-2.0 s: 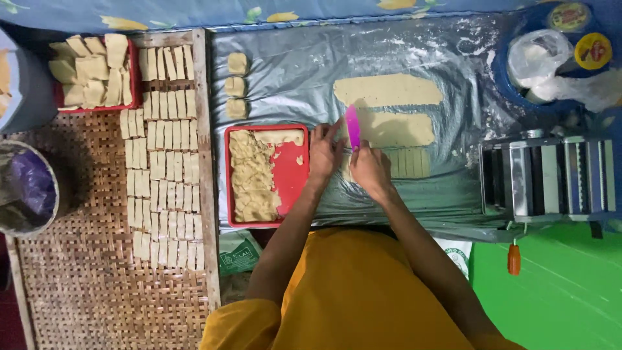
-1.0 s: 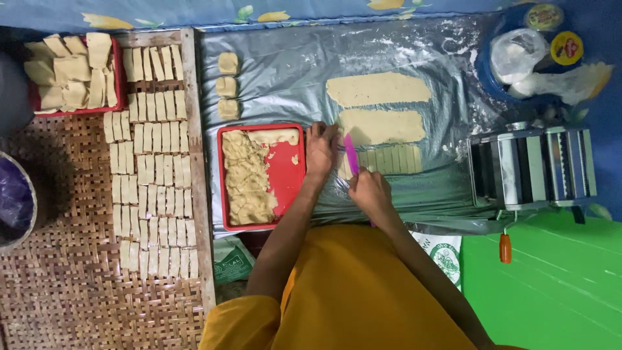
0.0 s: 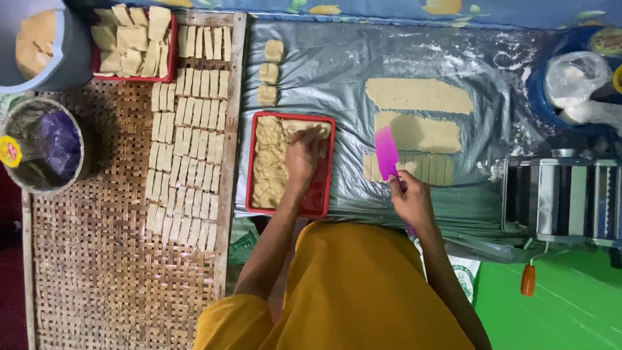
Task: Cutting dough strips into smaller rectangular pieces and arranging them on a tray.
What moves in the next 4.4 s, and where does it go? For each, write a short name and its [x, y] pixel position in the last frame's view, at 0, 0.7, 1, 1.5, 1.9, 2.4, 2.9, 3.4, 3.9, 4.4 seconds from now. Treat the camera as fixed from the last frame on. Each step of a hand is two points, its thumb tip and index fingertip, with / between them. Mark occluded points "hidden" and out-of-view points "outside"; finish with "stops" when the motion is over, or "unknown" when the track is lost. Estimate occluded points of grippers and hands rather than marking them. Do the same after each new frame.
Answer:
pink plastic knife: [389, 164] [386, 163] [392, 160] [385, 138] [385, 135] [384, 144] [385, 165] [383, 150] [389, 141] [388, 136]
left hand: [320, 139]/[321, 128] [312, 134]/[312, 117] [312, 133]/[313, 117] [356, 145]/[366, 133] [370, 143]/[376, 126] [374, 142]/[376, 126] [374, 143]/[376, 125] [374, 144]/[375, 126] [373, 146]/[377, 125] [379, 148]/[381, 129]
right hand: [392, 178]/[389, 178] [390, 177]/[390, 180] [393, 174]/[393, 176] [386, 151]/[388, 153] [385, 149]/[387, 154] [384, 161]/[387, 165] [383, 182]/[388, 188] [379, 169]/[384, 174] [389, 155]/[390, 161] [386, 149]/[388, 157]

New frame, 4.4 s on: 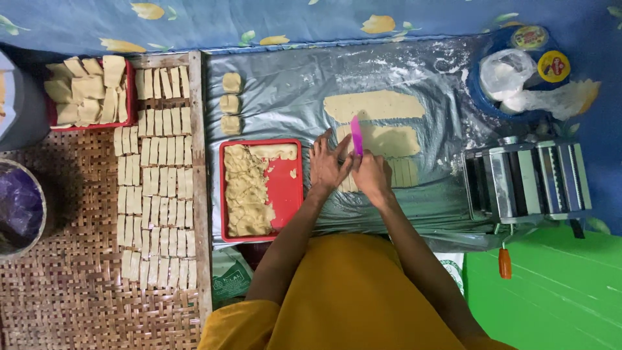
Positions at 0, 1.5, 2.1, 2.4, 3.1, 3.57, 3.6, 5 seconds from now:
pink plastic knife: [358, 143] [358, 150] [366, 144] [365, 142] [367, 150] [371, 173] [371, 174] [374, 146]
right hand: [358, 155]/[360, 164] [355, 166]/[358, 173] [365, 156]/[367, 162] [366, 155]/[368, 160] [366, 163]/[371, 168] [374, 186]/[376, 191] [374, 187]/[375, 193] [375, 160]/[376, 164]

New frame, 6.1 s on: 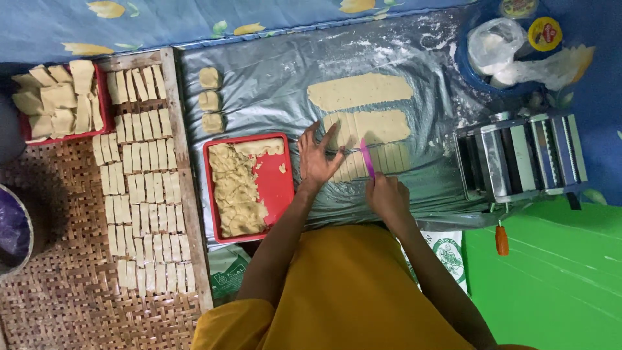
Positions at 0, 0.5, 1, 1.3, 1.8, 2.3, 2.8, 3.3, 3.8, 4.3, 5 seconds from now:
pink plastic knife: [368, 165] [369, 134] [369, 132] [369, 132] [370, 137] [378, 164] [369, 134] [378, 133] [375, 133] [376, 133] [380, 148]
left hand: [344, 148]/[336, 126] [345, 149]/[336, 126] [344, 148]/[335, 127] [345, 149]/[335, 127] [343, 148]/[332, 125] [344, 151]/[332, 127] [343, 150]/[330, 127] [343, 151]/[330, 127] [341, 151]/[332, 130] [364, 146]/[365, 124] [368, 144]/[366, 122]
right hand: [372, 180]/[375, 182] [370, 149]/[373, 154] [371, 146]/[375, 150] [371, 145]/[374, 150] [371, 152]/[374, 156] [381, 175]/[382, 183] [369, 148]/[371, 156] [379, 146]/[381, 152] [376, 148]/[379, 153] [379, 149]/[381, 151] [382, 164]/[385, 171]

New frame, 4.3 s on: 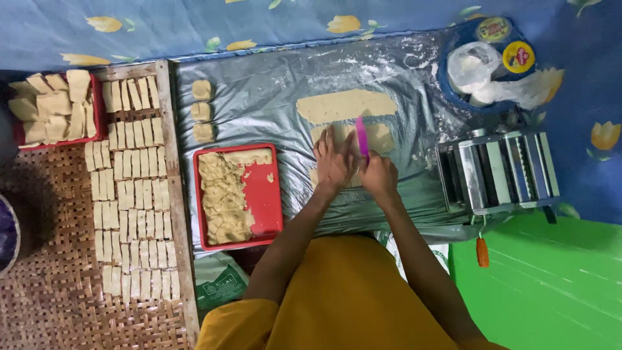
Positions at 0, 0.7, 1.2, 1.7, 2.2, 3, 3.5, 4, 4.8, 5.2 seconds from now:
pink plastic knife: [363, 144] [366, 158] [369, 158] [372, 140] [372, 139] [368, 143] [370, 154] [374, 163] [379, 136] [378, 136]
left hand: [351, 156]/[352, 135] [355, 155]/[353, 134] [354, 154]/[353, 134] [356, 157]/[357, 139] [361, 149]/[361, 126] [363, 147]/[360, 125] [362, 153]/[360, 133] [361, 156]/[360, 135] [367, 151]/[366, 131] [369, 150]/[372, 128]
right hand: [365, 160]/[367, 162] [368, 174]/[371, 181] [371, 174]/[373, 178] [376, 155]/[376, 159] [375, 155]/[376, 159] [368, 158]/[370, 166] [371, 171]/[375, 176] [375, 180]/[378, 184] [381, 150]/[383, 155] [379, 150]/[381, 155]

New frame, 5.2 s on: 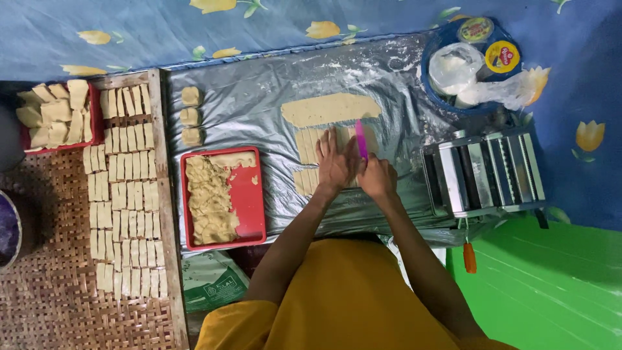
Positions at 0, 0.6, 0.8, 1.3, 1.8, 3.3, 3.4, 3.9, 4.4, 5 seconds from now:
pink plastic knife: [363, 146] [363, 157] [366, 168] [368, 174] [365, 144] [369, 151] [369, 155] [374, 173] [382, 162] [373, 143]
right hand: [363, 160]/[367, 164] [360, 177]/[367, 178] [367, 184]/[370, 189] [370, 189]/[374, 194] [365, 159]/[368, 165] [366, 169]/[371, 175] [366, 175]/[372, 180] [373, 189]/[378, 203] [382, 177]/[384, 187] [374, 158]/[378, 166]

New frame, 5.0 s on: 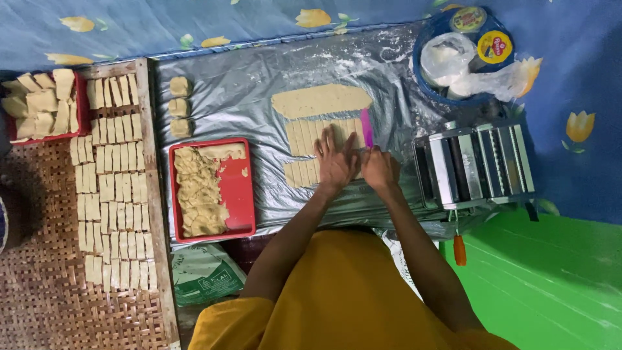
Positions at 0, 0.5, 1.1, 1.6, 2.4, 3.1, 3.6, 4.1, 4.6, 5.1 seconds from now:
pink plastic knife: [367, 135] [364, 137] [374, 148] [371, 146] [371, 145] [386, 174] [353, 174] [272, 188] [261, 192] [258, 197]
small dough scrap: hidden hidden hidden hidden hidden [364, 134] [283, 159] [219, 158] [234, 155] [226, 152]
left hand: [355, 156]/[354, 133] [357, 157]/[356, 136] [353, 151]/[355, 137] [356, 152]/[359, 142] [358, 157]/[361, 142] [368, 141]/[370, 140] [290, 158]/[290, 155] [222, 165]/[221, 162] [228, 157]/[225, 145] [216, 155]/[223, 147]
right hand: [368, 150]/[372, 158] [362, 156]/[364, 167] [374, 161]/[374, 175] [373, 159]/[373, 172] [368, 162]/[368, 172] [387, 185]/[384, 202] [353, 191]/[354, 207] [272, 204]/[277, 205] [255, 182]/[265, 179] [226, 159]/[226, 145]

